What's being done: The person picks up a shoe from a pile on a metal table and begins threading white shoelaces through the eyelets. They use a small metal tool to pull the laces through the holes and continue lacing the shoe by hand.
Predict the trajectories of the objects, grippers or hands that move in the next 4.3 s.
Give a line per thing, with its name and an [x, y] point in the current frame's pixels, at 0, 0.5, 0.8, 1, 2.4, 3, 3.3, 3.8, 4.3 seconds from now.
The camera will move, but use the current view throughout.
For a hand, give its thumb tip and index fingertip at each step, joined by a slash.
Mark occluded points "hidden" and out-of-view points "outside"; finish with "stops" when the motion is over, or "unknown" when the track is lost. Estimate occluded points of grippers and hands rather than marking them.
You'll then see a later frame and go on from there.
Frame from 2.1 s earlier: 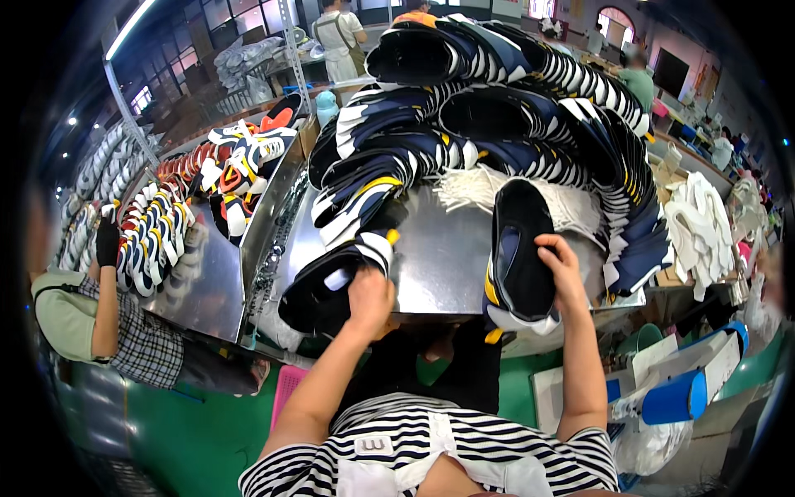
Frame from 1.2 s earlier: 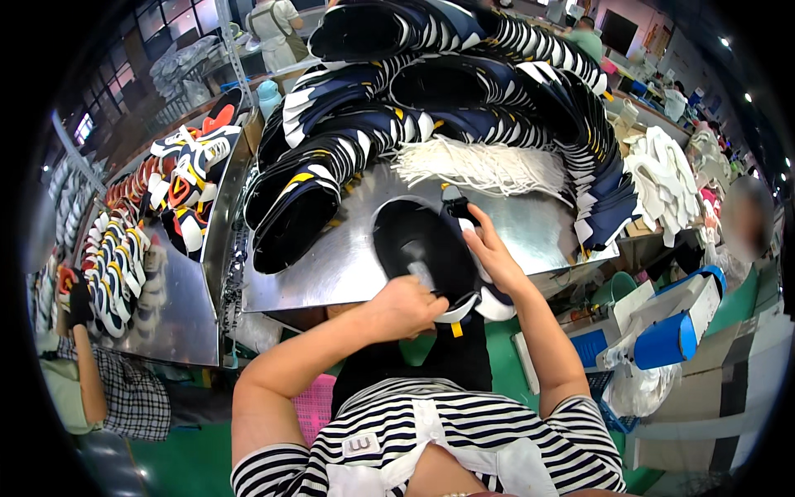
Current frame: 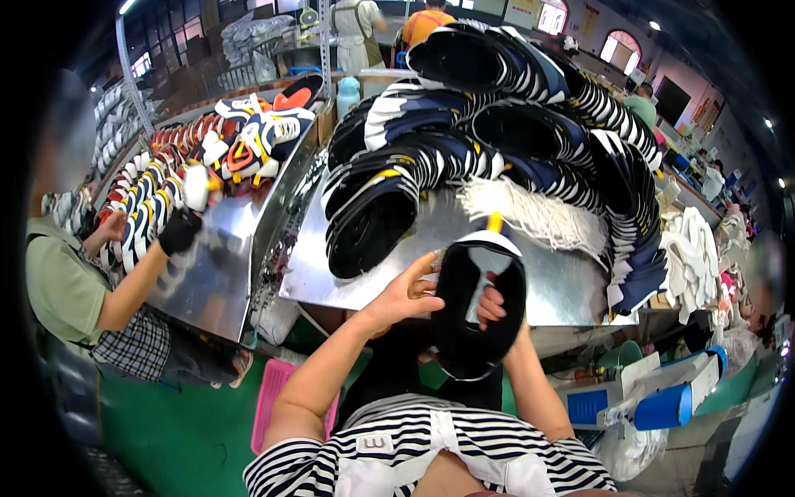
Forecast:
navy and white shoe upper: [479, 304] [375, 238] [379, 248] [371, 246] stops
wooden drawer: hidden hidden hidden hidden hidden hidden [541, 342] [578, 346] [603, 347]
left hand: [440, 297]/[439, 261] [366, 208]/[376, 182] [373, 227]/[385, 196] [380, 288]/[386, 257] [373, 384]/[371, 387] [361, 368]/[360, 368] [363, 347]/[361, 345] [521, 354]/[532, 338] [632, 207]/[621, 189]
right hand: [506, 284]/[488, 283] [458, 329]/[451, 323] [488, 375]/[491, 368] [497, 383]/[500, 378] [466, 439]/[467, 437] [517, 384]/[516, 385] [573, 332]/[580, 330] [580, 356]/[572, 356] [642, 288]/[649, 299]

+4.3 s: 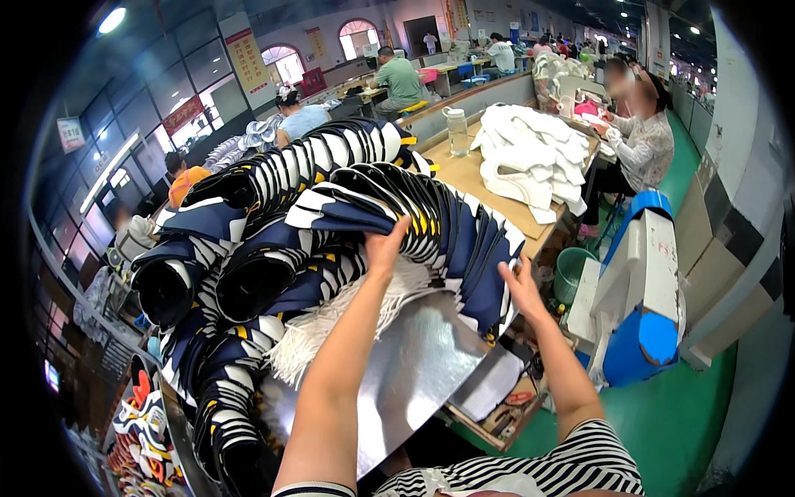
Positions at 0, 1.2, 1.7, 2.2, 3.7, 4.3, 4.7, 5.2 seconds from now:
long stack of nested navy shoe uppers: [230, 400] [230, 400] [234, 420] [243, 420] [255, 478] [287, 487] [271, 373] [369, 236]
left hand: [406, 219]/[384, 210] [285, 439]/[237, 397] [229, 442]/[208, 425] [229, 444]/[210, 424] outside/[220, 489] outside [224, 380]/[255, 358] [341, 222]/[357, 228]
right hand: [498, 268]/[522, 255] [514, 279]/[518, 259] [242, 378]/[223, 348] [243, 370]/[227, 342] [248, 429]/[247, 420] [303, 444]/[296, 430] [374, 352]/[379, 331] [401, 324]/[414, 294]

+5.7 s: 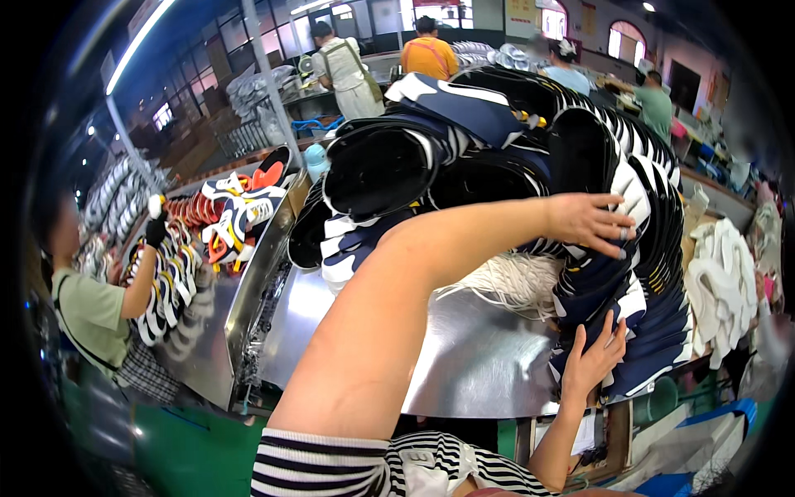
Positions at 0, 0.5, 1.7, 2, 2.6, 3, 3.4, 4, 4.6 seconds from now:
long stack of nested navy shoe uppers: [602, 242] [589, 209] stops
stack of nested navy shoe uppers: [416, 143] [409, 141] [370, 379] [404, 387] [396, 343] stops
stack of navy uppers with white toes: [354, 242] [354, 242] [354, 242] [354, 242] [352, 206] [343, 200] [345, 166] [360, 165] [430, 136]
left hand: [595, 237]/[619, 253] [390, 152]/[378, 107] [342, 358]/[343, 350] [406, 377]/[414, 355] [360, 238]/[358, 198] [365, 184]/[370, 170] [350, 196]/[347, 174] [346, 188]/[330, 160] [336, 206]/[339, 160]
right hand: [584, 328]/[612, 313] [575, 331]/[593, 308] [463, 344]/[459, 299] [484, 364]/[490, 314] [415, 214]/[390, 156] [383, 197]/[371, 157] [398, 148]/[402, 129] [409, 152]/[401, 128] [452, 131]/[452, 123]

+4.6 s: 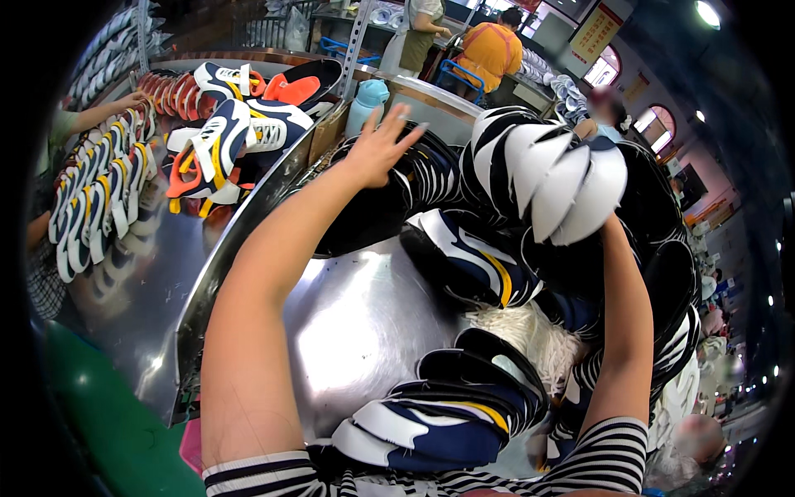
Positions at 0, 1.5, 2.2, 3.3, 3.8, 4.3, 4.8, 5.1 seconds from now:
stack of nested navy shoe uppers: [441, 416] [441, 416] [441, 416] [512, 409] [533, 239] [550, 260] [544, 236] [525, 219]
stack of navy uppers with white toes: [547, 168] [480, 178] [495, 181] [543, 192] stops
stack of black-lined shoe uppers: [379, 193] [425, 283] [402, 336] stops
left hand: [381, 175]/[422, 124] [446, 272]/[476, 234] [419, 214]/[410, 140] [445, 398]/[511, 389] [499, 229]/[529, 222] [471, 263]/[525, 263] [492, 209]/[532, 194] [461, 191]/[500, 174]
right hand: [567, 176]/[567, 165] [512, 169]/[520, 141] [502, 172]/[515, 141] [557, 387]/[587, 367] [560, 253]/[583, 232] [580, 283]/[605, 259] [579, 232]/[596, 209] [565, 238]/[585, 216]

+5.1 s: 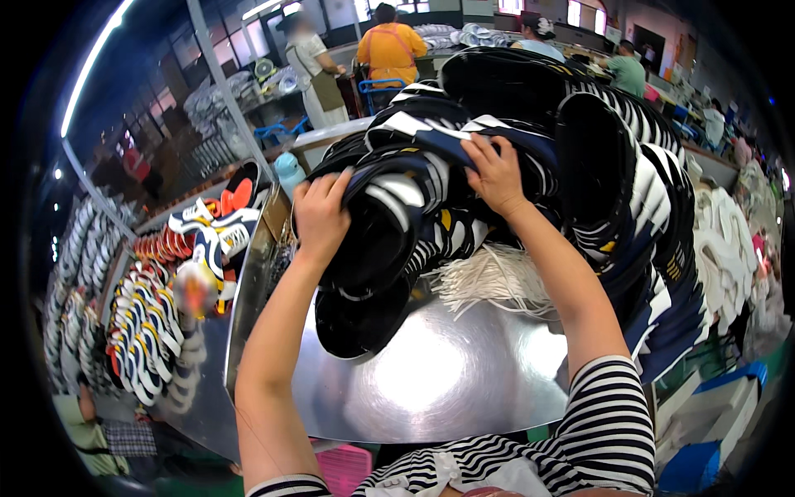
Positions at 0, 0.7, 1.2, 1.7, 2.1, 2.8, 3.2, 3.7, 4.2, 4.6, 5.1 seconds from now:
stack of nested navy shoe uppers: [397, 186] [385, 204] [393, 206] [404, 208] [406, 197] [426, 216] [423, 218] [412, 213] [412, 210] [410, 213] [407, 227]
bundle of white shoelaces: [491, 280] [491, 280] [495, 278] [502, 287] [499, 285] [510, 300] stops
left hand: [341, 201]/[351, 172] [350, 222]/[342, 188] [347, 248]/[341, 208] [352, 260]/[347, 226] [356, 275]/[350, 244] [367, 307]/[364, 287] [372, 304]/[357, 276] [363, 295]/[342, 267] [365, 296]/[345, 269] [364, 301]/[349, 277] [364, 303]/[352, 278]
right hand: [468, 171]/[464, 143] [471, 175]/[478, 137] [491, 315]/[491, 255] [479, 307]/[493, 274] [467, 306]/[487, 270] [588, 456]/[589, 451] [580, 460]/[575, 458] [580, 461]/[573, 463] [579, 469]/[578, 464] [586, 462]/[582, 461] [592, 456]/[598, 454]

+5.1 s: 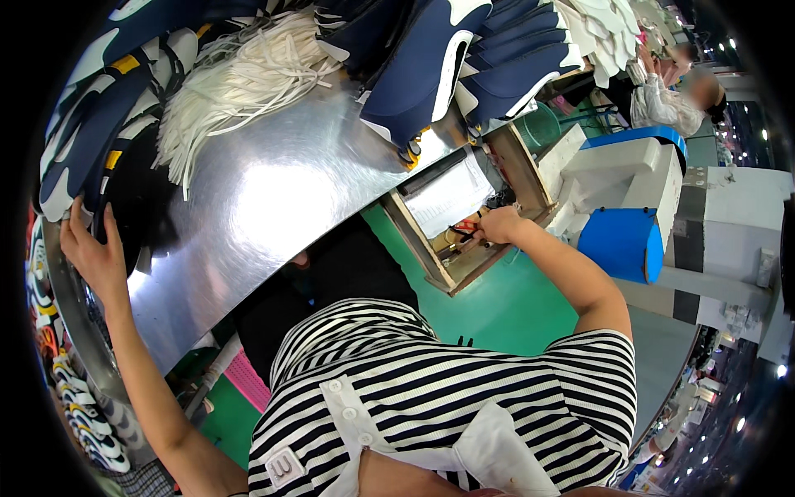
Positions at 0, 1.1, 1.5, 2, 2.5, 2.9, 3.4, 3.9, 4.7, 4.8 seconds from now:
stack of nested navy shoe uppers: [106, 99] [104, 83] [91, 78] [97, 66] [112, 98] [122, 91] [123, 79] [124, 72] [136, 119] [136, 119]
bundle of white shoelaces: [242, 87] [242, 87] [242, 87] [242, 87] [242, 87] [242, 87] [247, 111] [188, 92] [256, 113] [261, 112]
white paper sheets: [447, 196] [460, 192] [478, 196] [472, 192] [466, 184] stops
left hand: [100, 207]/[78, 196] [100, 200]/[75, 188] [93, 202]/[70, 179] [92, 213]/[68, 181] [122, 220]/[107, 217] [105, 197]/[78, 192] [78, 188]/[56, 179] [77, 195]/[58, 178] [225, 136]/[220, 97] [225, 143]/[219, 101]
right hand: [477, 239]/[485, 235] [484, 177]/[469, 195] [480, 182]/[466, 190] [468, 182]/[459, 181] [452, 204]/[457, 211] [354, 169]/[352, 147] [258, 85]/[279, 53] [126, 167]/[132, 75] [297, 45]/[295, 44] [299, 45]/[297, 44]

